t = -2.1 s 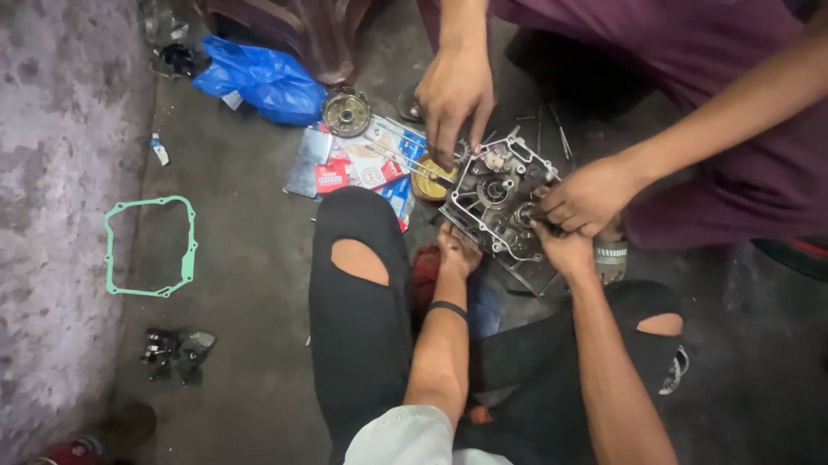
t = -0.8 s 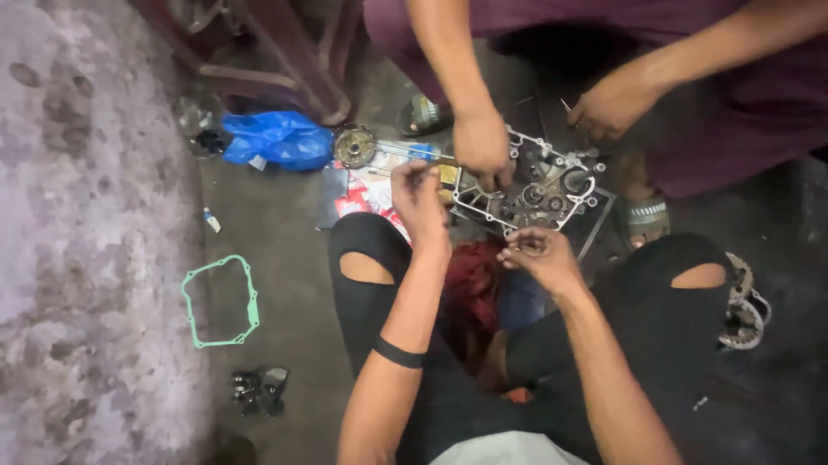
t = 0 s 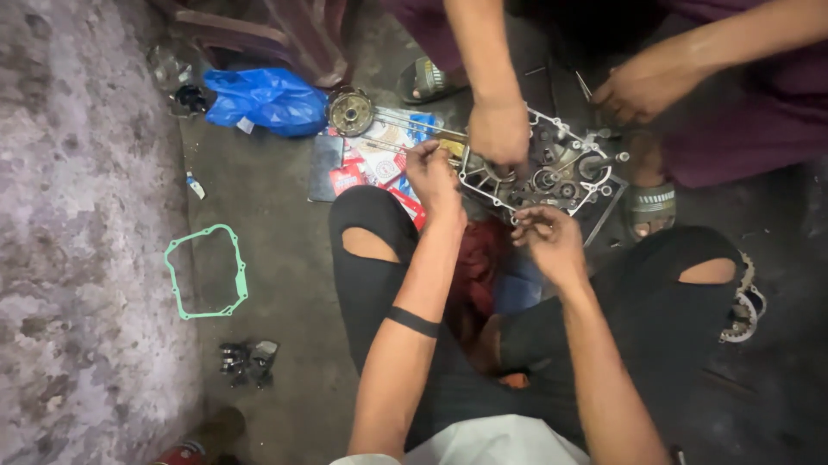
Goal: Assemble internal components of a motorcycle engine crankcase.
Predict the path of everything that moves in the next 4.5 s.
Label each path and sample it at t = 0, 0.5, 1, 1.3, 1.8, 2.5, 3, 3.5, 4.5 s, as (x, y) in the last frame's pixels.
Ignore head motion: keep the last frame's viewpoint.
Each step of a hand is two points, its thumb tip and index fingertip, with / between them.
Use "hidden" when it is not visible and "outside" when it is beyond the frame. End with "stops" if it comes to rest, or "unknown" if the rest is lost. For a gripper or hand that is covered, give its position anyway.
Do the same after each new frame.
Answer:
round metal clutch basket: (351, 112) (351, 112) (351, 112) (351, 112) (351, 112) (351, 112) (351, 112) (351, 112) (560, 177)
small metal ring: (521, 221) (525, 199) (518, 163) hidden hidden hidden hidden hidden hidden
left hand: (443, 149)/(435, 143) (447, 146)/(430, 147) (447, 149)/(436, 146) (452, 148)/(444, 144) (455, 141)/(448, 140) (454, 144)/(452, 140) (472, 140)/(475, 140) (476, 142)/(480, 142) (523, 163)/(507, 194)
right hand: (525, 231)/(519, 215) (508, 204)/(515, 189) (500, 169)/(522, 164) (498, 171)/(523, 158) (498, 176)/(516, 153) (575, 193)/(576, 182) (593, 215)/(594, 194) (590, 207)/(590, 187) (558, 243)/(563, 236)

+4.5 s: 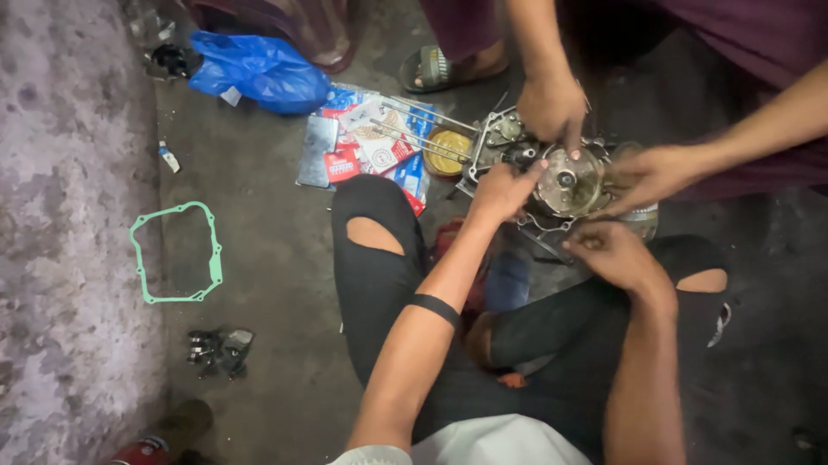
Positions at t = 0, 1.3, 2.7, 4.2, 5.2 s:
round metal clutch basket: (568, 180) (562, 176) (556, 185) (548, 188) (552, 181)
left hand: (545, 163)/(522, 194) (539, 185)/(524, 181) (522, 177)/(517, 180) (524, 164)/(514, 164) (527, 180)/(522, 171)
right hand: (571, 245)/(575, 239) (566, 188)/(570, 184) (579, 198)/(585, 186) (579, 172)/(578, 166) (550, 194)/(556, 190)

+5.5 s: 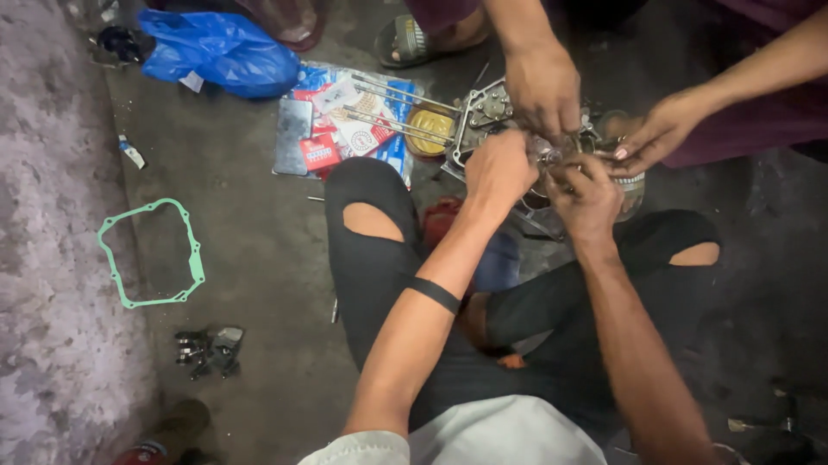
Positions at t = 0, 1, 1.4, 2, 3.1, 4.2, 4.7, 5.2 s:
left hand: (529, 160)/(523, 154) (537, 158)/(522, 156) (534, 158)/(531, 155) (498, 136)/(509, 140) (482, 124)/(484, 129) (478, 123)/(480, 129) (464, 122)/(455, 117) (471, 131)/(468, 120)
right hand: (550, 176)/(555, 170) (554, 166)/(560, 150) (554, 172)/(553, 153) (591, 184)/(591, 172) (579, 184)/(584, 178) (576, 184)/(580, 180) (573, 186)/(580, 184) (585, 211)/(577, 194)

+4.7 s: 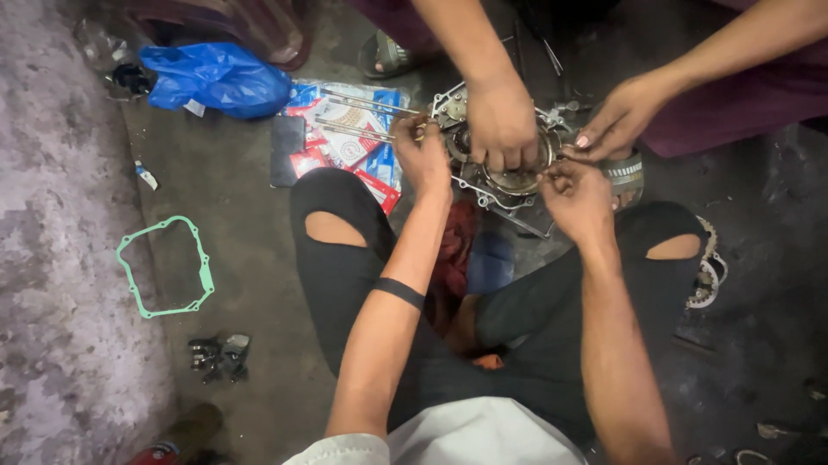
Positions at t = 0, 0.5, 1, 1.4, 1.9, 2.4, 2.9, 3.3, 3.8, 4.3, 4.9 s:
small dark metal gear: (419, 132) (430, 134) (449, 138) (454, 137) (459, 139) stops
left hand: (431, 122)/(423, 119) (440, 131)/(436, 120) (455, 140)/(456, 122) (459, 142)/(464, 124) (466, 146)/(466, 122) stops
right hand: (541, 178)/(549, 177) (552, 203)/(542, 186) (486, 173)/(492, 160) (466, 139)/(472, 118) (467, 142)/(467, 121) (467, 140)/(483, 122) (472, 135)/(482, 121) (475, 137)/(473, 119) (465, 137)/(485, 124) (472, 140)/(484, 122) (468, 140)/(485, 132)

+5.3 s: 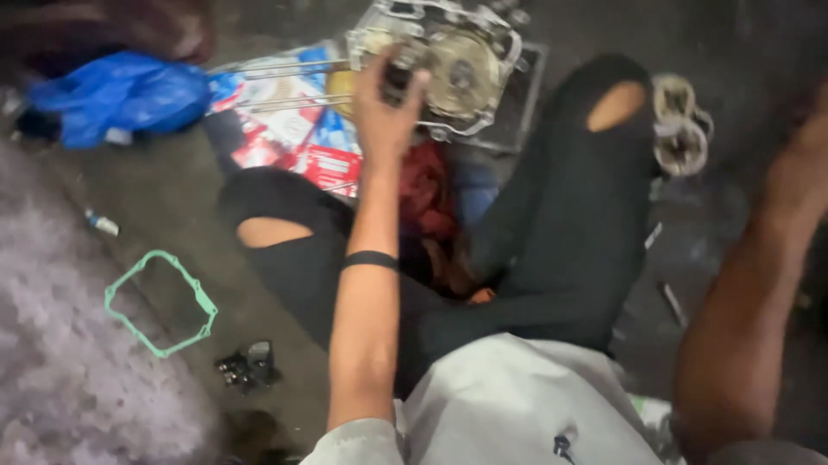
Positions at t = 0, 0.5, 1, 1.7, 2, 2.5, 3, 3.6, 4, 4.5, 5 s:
small dark metal gear: (399, 78) (376, 88) (348, 98) (379, 84) (362, 116) (401, 95) (391, 103) (388, 98) (388, 95) (387, 99) (397, 71)
long T-handle socket wrench: hidden (597, 296) (584, 295) (766, 267) (815, 99) outside outside hidden hidden hidden hidden
left hand: (420, 74)/(391, 49) (405, 78)/(390, 67) (376, 75)/(353, 67) (399, 55)/(375, 58) (384, 93)/(365, 90) (402, 90)/(393, 69) (399, 99)/(389, 83) (400, 93)/(362, 63) (401, 102)/(370, 69) (402, 96)/(374, 76) (409, 67)/(383, 40)
right hand: (799, 102)/(777, 109) (592, 309)/(603, 313) (570, 317)/(576, 317) (751, 272)/(732, 268) outside/(810, 75) outside outside (403, 100)/(396, 87) (398, 101)/(406, 73) (398, 104)/(401, 86) (401, 66)/(409, 48)

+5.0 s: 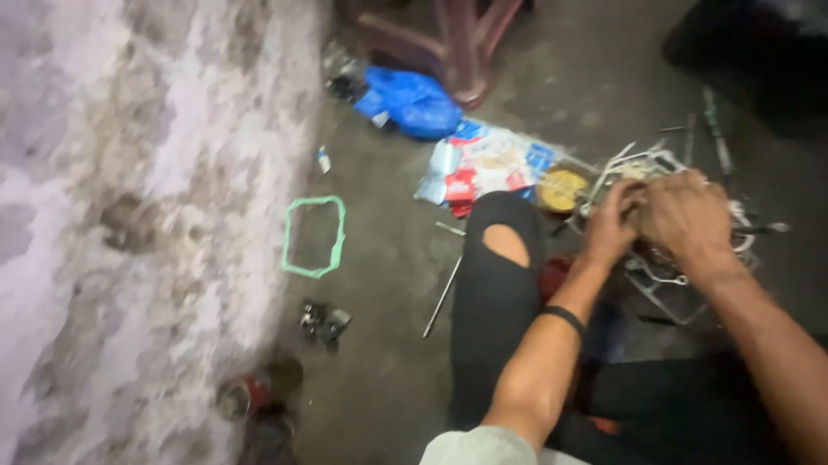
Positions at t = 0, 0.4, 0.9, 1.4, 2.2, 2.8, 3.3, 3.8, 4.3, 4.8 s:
round metal clutch basket: (662, 248) (662, 248) (662, 248) (665, 244) (671, 238) (688, 237) (671, 242) (663, 254) (651, 253) (629, 238)
small dark metal gear: (631, 204) (638, 203) (632, 203) (626, 205) (634, 206) (626, 205) (629, 207) (626, 220) (633, 231) (594, 206)
left hand: (641, 207)/(635, 179) (643, 211)/(634, 179) (635, 211)/(629, 183) (631, 212)/(627, 188) (640, 214)/(640, 187) (627, 217)/(628, 171) (629, 219)/(625, 170) (627, 227)/(618, 182) (641, 248)/(654, 209) (614, 240)/(621, 221)
right hand: (642, 203)/(656, 196) (654, 203)/(669, 201) (642, 209)/(664, 198) (638, 203)/(660, 210) (695, 229)/(712, 224) (638, 207)/(651, 198) (644, 216)/(645, 206) (638, 232)/(625, 213) (647, 244)/(658, 223) (639, 248)/(644, 238)

